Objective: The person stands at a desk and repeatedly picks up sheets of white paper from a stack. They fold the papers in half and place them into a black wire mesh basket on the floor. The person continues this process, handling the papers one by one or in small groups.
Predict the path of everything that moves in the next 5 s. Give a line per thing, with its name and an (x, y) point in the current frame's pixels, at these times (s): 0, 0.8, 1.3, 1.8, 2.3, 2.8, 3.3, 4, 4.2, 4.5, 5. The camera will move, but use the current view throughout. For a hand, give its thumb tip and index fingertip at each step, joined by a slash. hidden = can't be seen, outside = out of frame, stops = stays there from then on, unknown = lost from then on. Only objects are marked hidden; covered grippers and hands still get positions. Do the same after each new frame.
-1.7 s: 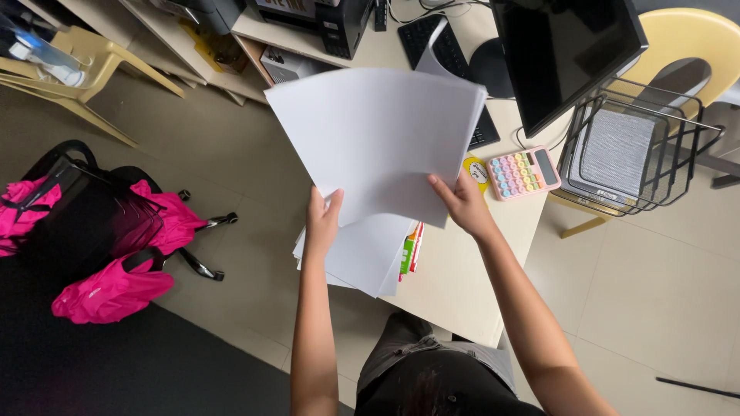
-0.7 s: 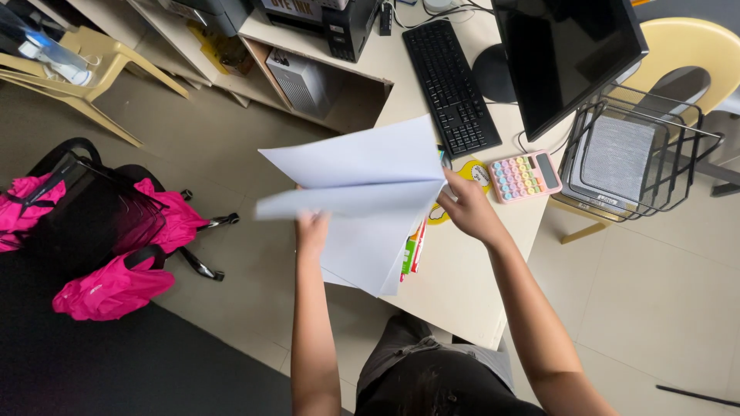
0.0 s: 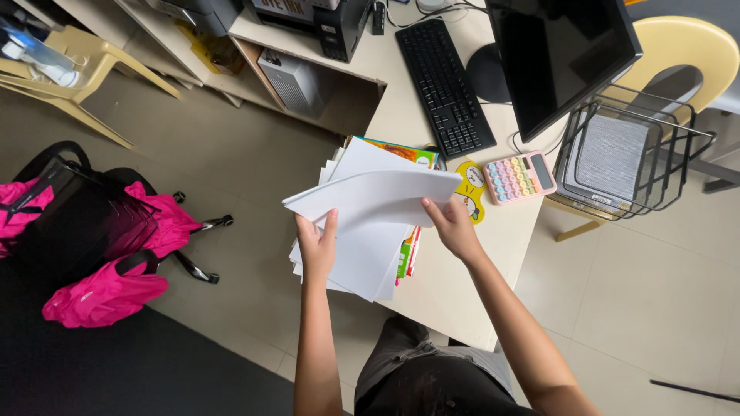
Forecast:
stack of white paper: (376, 196) (366, 213) (414, 168) (474, 254) stops
stack of white paper: (364, 248) (364, 248) (364, 248) (364, 248) (364, 248) (355, 114) (306, 105) (286, 117) (263, 87) outside outside
left hand: (334, 211)/(305, 189) (317, 222)/(261, 204) (371, 211)/(362, 200) (436, 253)/(425, 240) (428, 252)/(427, 248) (347, 195)/(331, 174) (352, 191)/(341, 179) (364, 204)/(363, 187) (352, 194)/(348, 177) (342, 161)/(345, 148) (342, 176)/(343, 172)
right hand: (424, 200)/(422, 195) (419, 202)/(461, 163) (448, 215)/(447, 211) (495, 281)/(498, 284) (486, 272)/(498, 258) (404, 214)/(423, 198) (412, 216)/(425, 210) (414, 215)/(426, 202) (413, 211)/(423, 191) (426, 185)/(441, 164) (408, 193)/(423, 176)

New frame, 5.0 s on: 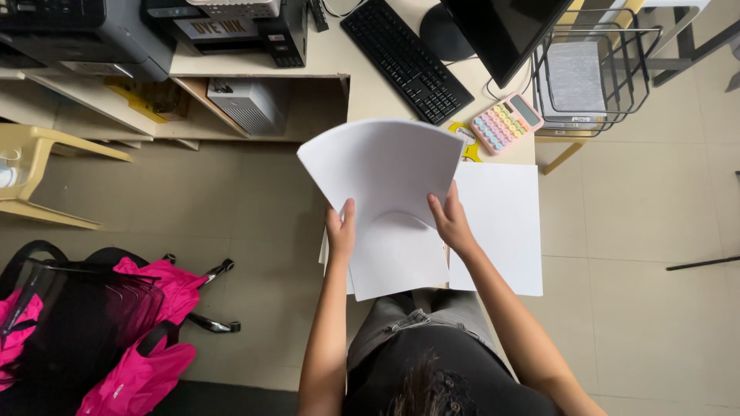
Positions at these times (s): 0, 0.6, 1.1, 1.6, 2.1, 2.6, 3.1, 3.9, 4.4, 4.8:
stack of white paper: (501, 228) hidden hidden (480, 228) (486, 229) (501, 175) (512, 194) (526, 189) (514, 198) (492, 193)
stack of white paper: (385, 173) (487, 192) (477, 217) (486, 225) (494, 227) (512, 174) (526, 194) (543, 189) (530, 198) (503, 193)
left hand: (350, 202)/(347, 197) (445, 204)/(440, 197) (447, 224)/(427, 212) (448, 225)/(429, 218) (456, 224)/(439, 228) (463, 194)/(448, 178) (481, 194)/(456, 169) (456, 175)/(458, 169) (452, 183)/(456, 172) (458, 201)/(441, 182)
right hand: (428, 195)/(435, 172) (529, 194)/(536, 190) (510, 224)/(520, 214) (517, 226)/(520, 223) (524, 217)/(522, 200) (545, 187)/(539, 179) (546, 195)/(562, 167) (600, 173)/(579, 162) (547, 199)/(553, 182) (538, 198)/(535, 188)

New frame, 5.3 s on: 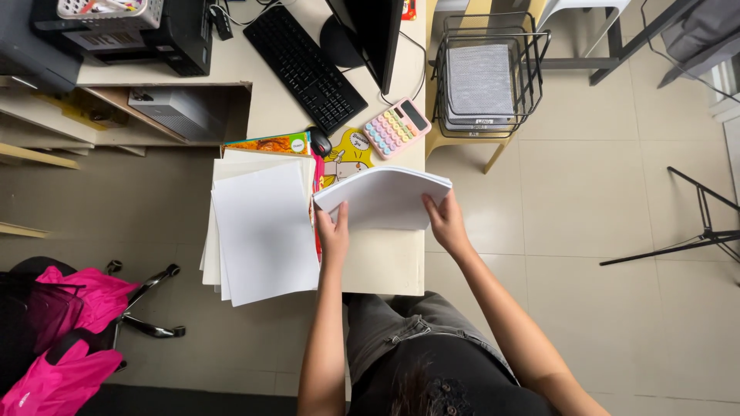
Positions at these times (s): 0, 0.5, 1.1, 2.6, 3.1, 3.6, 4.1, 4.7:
stack of white paper: (383, 196) (381, 209) (382, 205) (496, 184) (490, 180) (485, 165) (478, 159) (472, 124)
stack of white paper: (383, 196) (381, 210) (382, 205) (496, 184) (490, 180) (485, 165) (478, 159) (472, 124)
left hand: (345, 205)/(331, 193) (344, 217)/(331, 202) (351, 219)/(344, 208) (472, 194)/(462, 188) (467, 192)/(457, 193) (463, 175)/(451, 174) (455, 171)/(440, 170) (450, 137)/(438, 132)
right hand: (426, 196)/(430, 185) (420, 210)/(443, 180) (420, 215)/(423, 197) (529, 196)/(525, 195) (521, 191)/(516, 193) (515, 173)/(511, 173) (509, 167)/(506, 168) (506, 160)/(501, 152)

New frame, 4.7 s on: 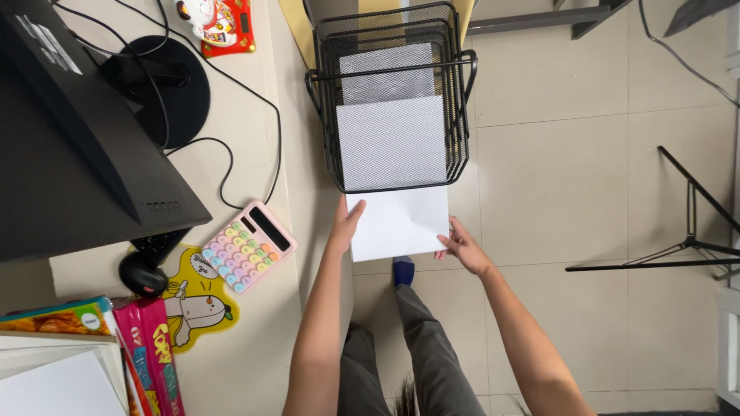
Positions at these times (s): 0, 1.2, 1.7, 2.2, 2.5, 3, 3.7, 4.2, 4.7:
stack of white paper: (393, 179) (399, 104) (394, 97) stops
stack of white paper: (393, 179) (399, 104) (394, 97) stops
bunch of mixed-size white sheets: (58, 391) (58, 391) (58, 391) (58, 391) (58, 391) (156, 402) (164, 388) (172, 379) (92, 412)
left hand: (364, 201)/(350, 184) (367, 180)/(361, 166) (376, 194)/(362, 181) (324, 334)/(321, 319) outside outside outside/(133, 410) outside/(115, 408) outside
right hand: (439, 236)/(435, 217) (448, 167)/(450, 154) (454, 193)/(457, 182) (347, 326)/(330, 315) (251, 408)/(234, 402) (197, 415)/(198, 374) (185, 408)/(191, 374) (212, 386)/(218, 354) outside

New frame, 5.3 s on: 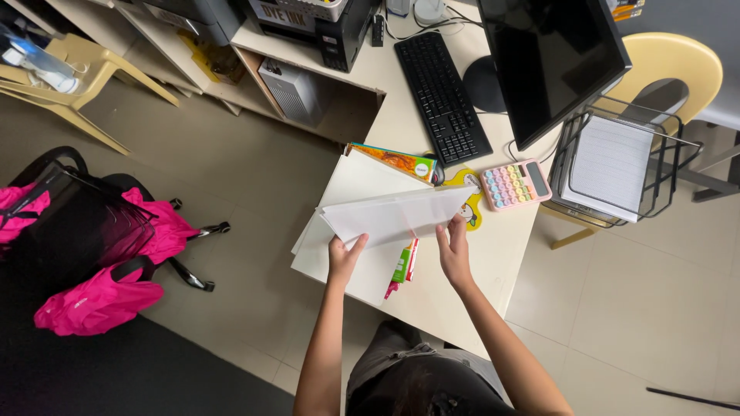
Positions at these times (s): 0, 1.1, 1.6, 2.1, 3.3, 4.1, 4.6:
bunch of mixed-size white sheets: (397, 215) (362, 226) (369, 233) (374, 230) (382, 235) (390, 231) (384, 230)
left hand: (365, 237)/(363, 230) (349, 255)/(346, 243) (357, 258)/(353, 244) (352, 255)/(351, 244) (365, 253)/(354, 244) (367, 255)/(360, 246) (361, 259)/(358, 250)
right hand: (438, 227)/(447, 211) (420, 262)/(412, 234) (417, 235)/(411, 206) (430, 226)/(433, 198) (420, 246)/(434, 217) (419, 246)/(435, 218) (405, 255)/(444, 220)

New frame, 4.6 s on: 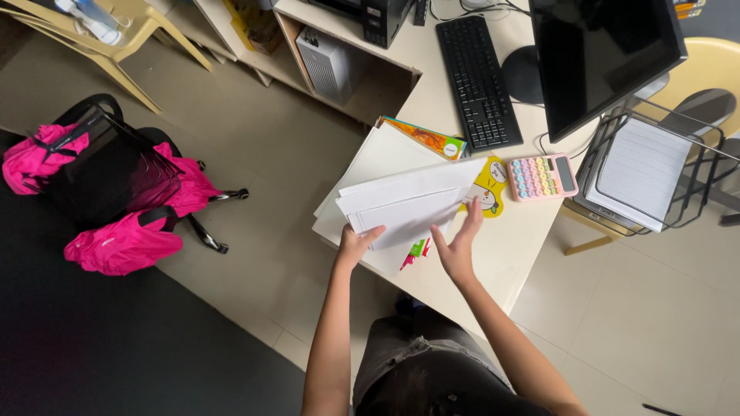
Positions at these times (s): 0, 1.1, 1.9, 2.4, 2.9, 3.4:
bunch of mixed-size white sheets: (407, 205) (395, 189) (386, 200) (392, 209) (395, 209) (393, 201)
left hand: (382, 228)/(379, 220) (372, 236)/(367, 227) (358, 228)/(353, 217) (364, 230)/(358, 219) (368, 230)/(364, 221) (369, 230)/(366, 222)
right hand: (428, 227)/(472, 197) (439, 217)/(446, 198) (433, 207)/(434, 202) (437, 208)/(441, 191) (427, 212)/(439, 190) (434, 217)/(449, 191)

